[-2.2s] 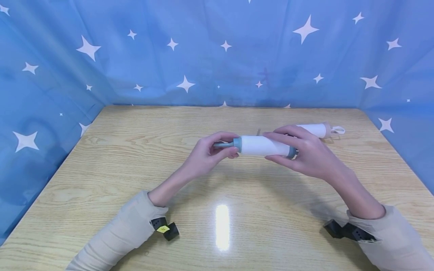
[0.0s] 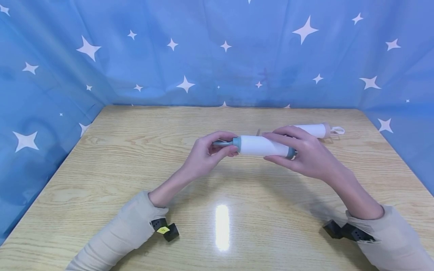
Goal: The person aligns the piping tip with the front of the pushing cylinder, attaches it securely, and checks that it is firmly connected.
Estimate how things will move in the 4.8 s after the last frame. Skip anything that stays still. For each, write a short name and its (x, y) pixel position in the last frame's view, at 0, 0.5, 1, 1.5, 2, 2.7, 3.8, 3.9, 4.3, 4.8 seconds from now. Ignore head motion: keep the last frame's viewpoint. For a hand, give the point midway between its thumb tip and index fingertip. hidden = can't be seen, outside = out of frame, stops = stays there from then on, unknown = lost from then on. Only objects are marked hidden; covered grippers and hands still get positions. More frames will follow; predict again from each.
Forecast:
white piping syringe with teal ends: (261, 146) (261, 146) (260, 147) (259, 148) (259, 148) (258, 150) (256, 146) (255, 145) (251, 140) (246, 142)
left hand: (242, 144) (242, 144) (243, 146) (242, 146) (243, 149) (242, 150) (239, 145) (238, 144) (233, 140) (230, 140)
right hand: (271, 148) (271, 148) (270, 149) (268, 149) (269, 151) (268, 153) (271, 148) (273, 146) (280, 140) (276, 144)

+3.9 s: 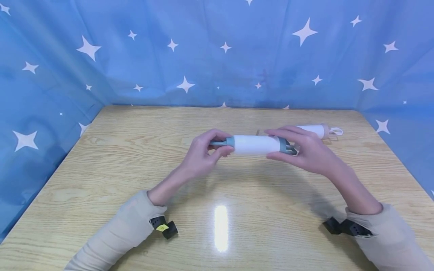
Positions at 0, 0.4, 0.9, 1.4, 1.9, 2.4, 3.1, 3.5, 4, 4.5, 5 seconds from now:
white piping syringe with teal ends: (255, 145) (251, 140) (246, 142) (243, 147) (240, 149) (238, 153) (237, 155) stops
left hand: (238, 145) (233, 140) (230, 140) (228, 146) (226, 148) (224, 152) (222, 157) (222, 158) (222, 157) (221, 153) (218, 145)
right hand: (273, 146) (279, 141) (276, 145) (272, 149) (267, 152) (265, 155) (264, 157) (263, 158) (263, 156) (270, 147) (276, 138)

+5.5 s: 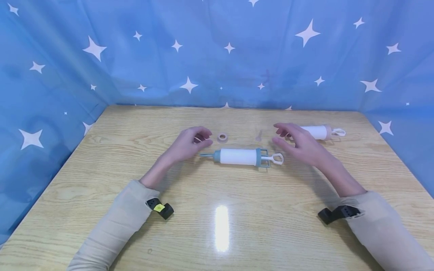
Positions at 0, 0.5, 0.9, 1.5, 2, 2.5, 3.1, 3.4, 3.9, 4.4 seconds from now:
left hand: (217, 139) (216, 137) (218, 137) (222, 135) (227, 134) (230, 135) (231, 137) (231, 137) (228, 132) (228, 131)
right hand: (280, 133) (277, 130) (274, 130) (269, 131) (266, 131) (263, 136) (265, 137) (268, 135) stops

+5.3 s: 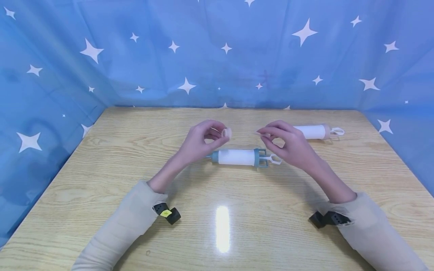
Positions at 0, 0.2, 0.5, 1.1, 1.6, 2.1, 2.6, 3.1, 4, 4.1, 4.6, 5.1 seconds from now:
pale pink coupling ring: (227, 133) (228, 134) (230, 136) (237, 141) (240, 143) (243, 146) (243, 146) (244, 146) (245, 146) (245, 147) (247, 149) (248, 150)
slender pale pink piping tip: (259, 133) (257, 135) (255, 136) (251, 142) (249, 145) (247, 147) (246, 148) (243, 149) (237, 147) stops
left hand: (232, 135) (234, 137) (235, 138) (242, 144) (244, 146) (247, 148) (248, 148) (248, 149) (249, 149) (249, 150) (251, 151) (251, 153)
right hand: (266, 137) (265, 139) (263, 141) (262, 146) (260, 147) (257, 148) (255, 150) (255, 151) (253, 152) (254, 152) (256, 150) (257, 150)

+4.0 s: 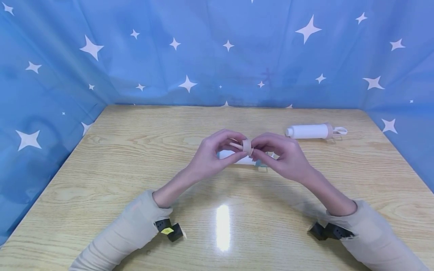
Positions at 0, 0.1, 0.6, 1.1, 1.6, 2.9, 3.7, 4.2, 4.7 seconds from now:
right hand: (255, 151) (256, 151) (258, 150) (259, 149) (260, 149) (259, 150) (262, 147) (265, 144) (274, 138)

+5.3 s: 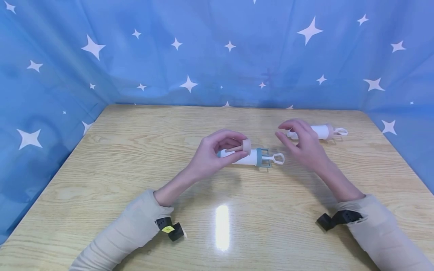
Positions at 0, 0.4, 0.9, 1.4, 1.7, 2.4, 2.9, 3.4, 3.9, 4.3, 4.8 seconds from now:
white piping syringe with pink end: (313, 132) (313, 132) (313, 132) (312, 132) (312, 132) (314, 135) (311, 141) (308, 140) (305, 139) (300, 139) (293, 142)
right hand: (284, 132) (291, 129) (298, 129) (307, 131) (309, 133) (310, 135) (308, 140) (305, 140) (300, 139) (296, 139) (290, 143)

